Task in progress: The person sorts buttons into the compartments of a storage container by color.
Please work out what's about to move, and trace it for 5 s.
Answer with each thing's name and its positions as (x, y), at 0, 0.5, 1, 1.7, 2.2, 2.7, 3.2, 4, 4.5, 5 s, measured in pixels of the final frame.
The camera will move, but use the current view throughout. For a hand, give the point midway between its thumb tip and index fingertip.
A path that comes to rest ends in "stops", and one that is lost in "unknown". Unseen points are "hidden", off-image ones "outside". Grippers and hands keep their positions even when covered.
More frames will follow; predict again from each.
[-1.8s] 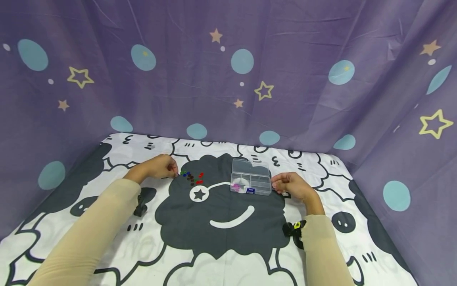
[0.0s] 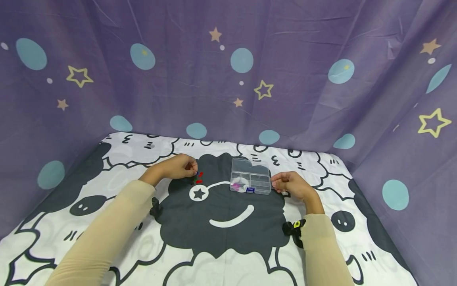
blue button: (196, 173) (211, 172) (223, 174) (233, 172) (233, 174) (234, 174) hidden hidden hidden hidden
left hand: (190, 174) (205, 173) (218, 173) (227, 173) (226, 174) (228, 173) (210, 166) (180, 169) (178, 174) (178, 175)

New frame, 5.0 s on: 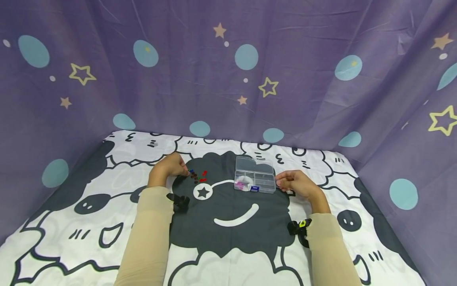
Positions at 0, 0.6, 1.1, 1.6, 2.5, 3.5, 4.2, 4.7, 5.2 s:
blue button: (189, 173) (191, 172) (199, 168) (213, 165) (232, 170) (235, 172) hidden hidden hidden
left hand: (182, 174) (182, 174) (193, 166) (206, 166) (226, 170) (230, 171) (205, 165) (191, 168) (186, 171)

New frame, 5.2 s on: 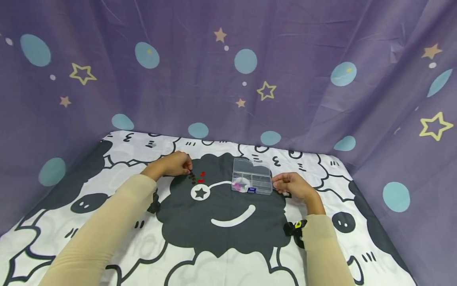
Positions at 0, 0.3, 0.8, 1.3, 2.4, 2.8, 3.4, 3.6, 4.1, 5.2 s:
blue button: (190, 171) (190, 172) (192, 173) (194, 172) (194, 173) (197, 170) (206, 167) (211, 166) (226, 166) (238, 178)
left hand: (185, 172) (184, 172) (184, 172) (186, 172) (187, 173) (190, 169) (201, 165) (206, 165) (219, 166) (222, 170)

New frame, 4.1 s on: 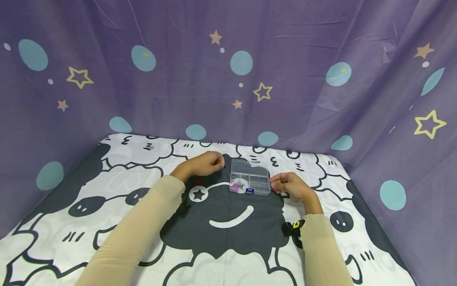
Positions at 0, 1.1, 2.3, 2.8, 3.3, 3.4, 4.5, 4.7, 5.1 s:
blue button: (224, 167) (236, 178) stops
red button: (201, 174) (201, 174) (201, 174) (201, 174) (202, 175) (203, 175) (211, 171) (215, 170) (226, 170)
left hand: (217, 167) (219, 171) (195, 174) (194, 175) (194, 176) (195, 176) (205, 171) (209, 170) (219, 170)

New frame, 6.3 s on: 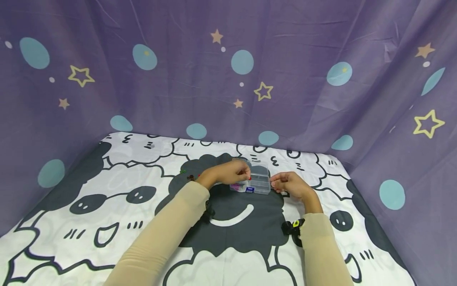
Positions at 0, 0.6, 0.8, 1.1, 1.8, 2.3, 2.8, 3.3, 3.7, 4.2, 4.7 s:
left hand: (243, 178) (247, 181) (246, 181) (244, 179) (224, 173) (207, 170) (194, 173) (193, 176) (192, 176) (192, 176) (195, 172)

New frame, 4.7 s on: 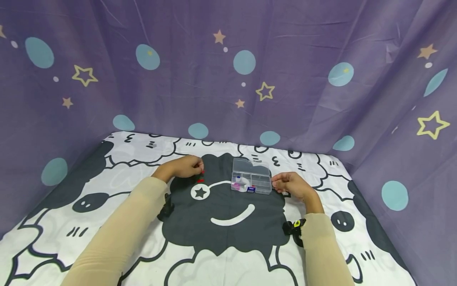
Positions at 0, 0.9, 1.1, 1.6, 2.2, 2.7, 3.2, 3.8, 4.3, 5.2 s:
red button: (203, 172) (219, 169) (223, 170) (232, 172) (241, 174) (249, 178) (253, 179) (254, 186) stops
left hand: (197, 171) (212, 168) (216, 169) (225, 170) (235, 174) (240, 176) (244, 179) (246, 179) (234, 173) (205, 173)

